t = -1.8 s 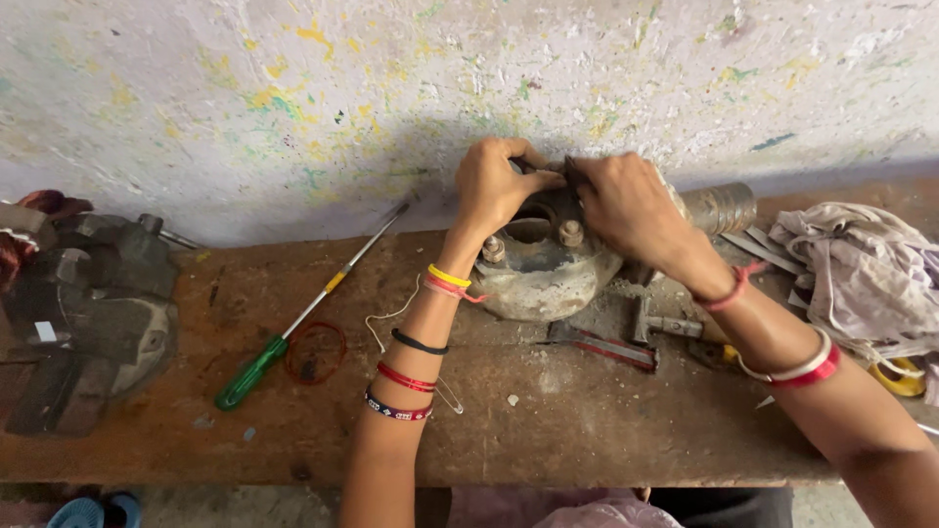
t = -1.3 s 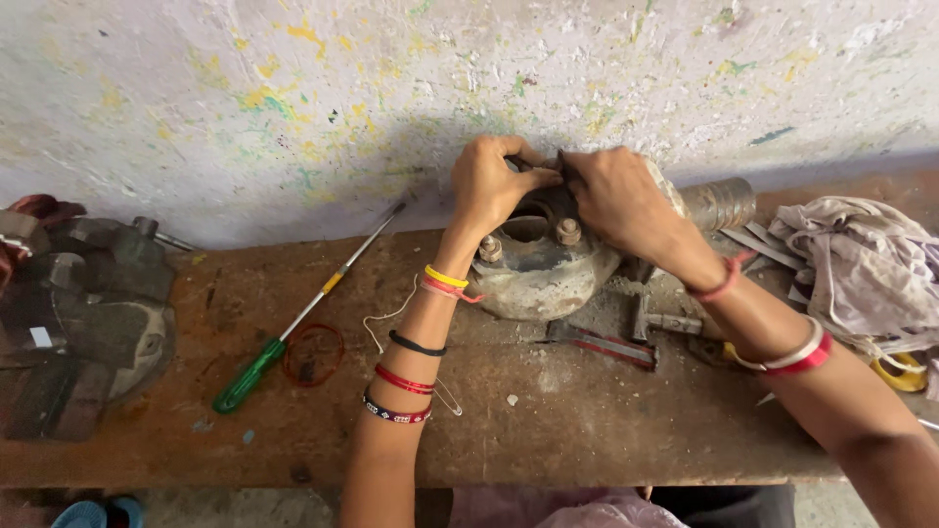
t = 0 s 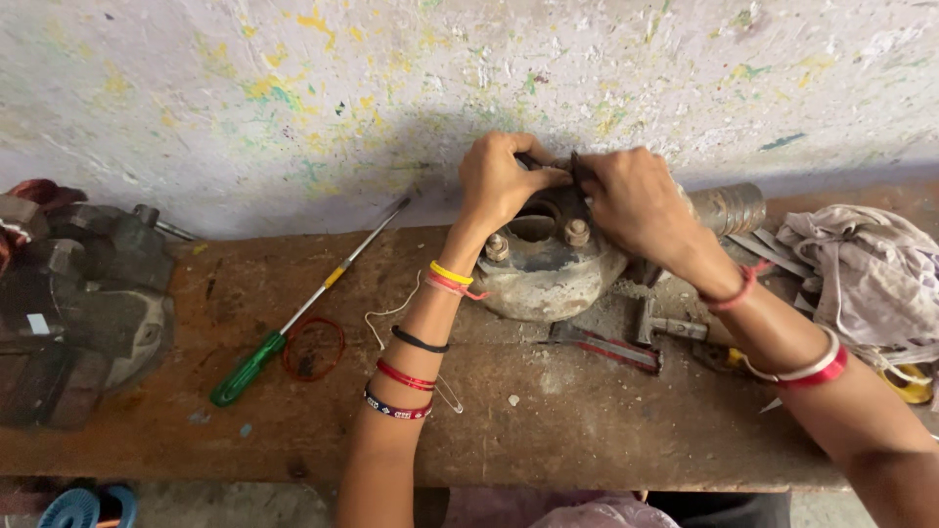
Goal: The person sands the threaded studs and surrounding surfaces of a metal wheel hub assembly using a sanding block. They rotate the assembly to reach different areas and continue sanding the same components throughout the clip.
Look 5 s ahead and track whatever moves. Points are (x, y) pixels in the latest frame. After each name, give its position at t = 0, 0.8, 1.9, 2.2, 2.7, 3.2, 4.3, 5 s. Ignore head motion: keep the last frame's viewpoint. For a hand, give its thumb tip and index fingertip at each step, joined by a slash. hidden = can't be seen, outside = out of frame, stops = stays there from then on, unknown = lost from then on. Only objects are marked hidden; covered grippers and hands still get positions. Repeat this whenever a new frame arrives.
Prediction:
right hand: (584, 180)/(578, 175) (594, 184)/(588, 182) (589, 193)/(578, 170) (597, 189)/(583, 173) (612, 193)/(591, 177) (603, 189)/(587, 174) (602, 193)/(587, 178) (587, 181)/(577, 173)

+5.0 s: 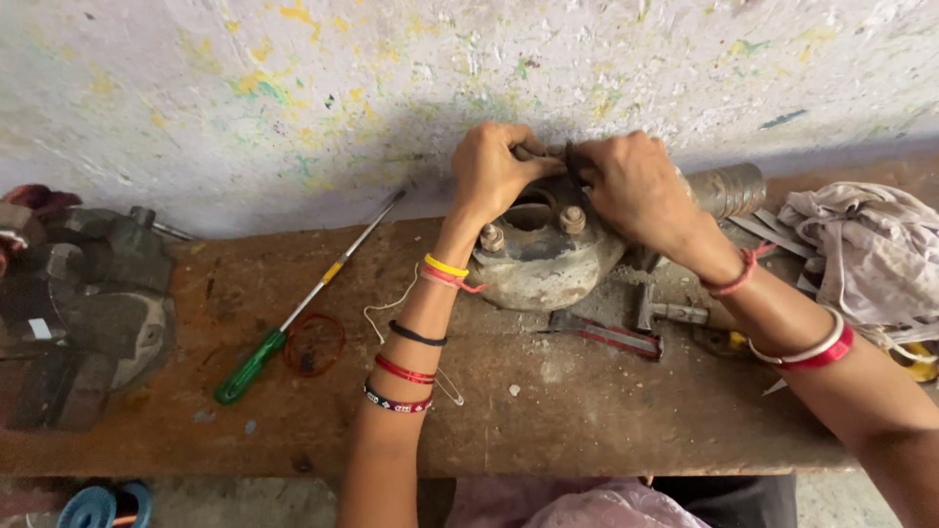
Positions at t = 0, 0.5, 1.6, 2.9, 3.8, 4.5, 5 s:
right hand: (581, 166)/(571, 159) (587, 169)/(581, 163) (592, 167)/(587, 168) (596, 179)/(584, 172) (592, 170)/(584, 165) stops

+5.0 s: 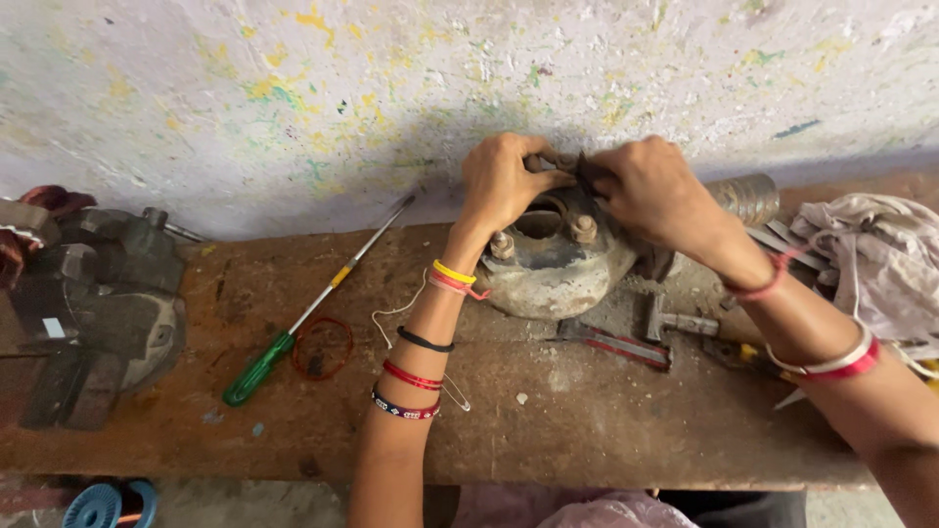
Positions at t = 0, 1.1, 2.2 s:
dark sanding block: (590, 173) (597, 147) (582, 178)
right hand: (601, 176)/(591, 170) (612, 149)/(595, 131) (613, 196)/(600, 182)

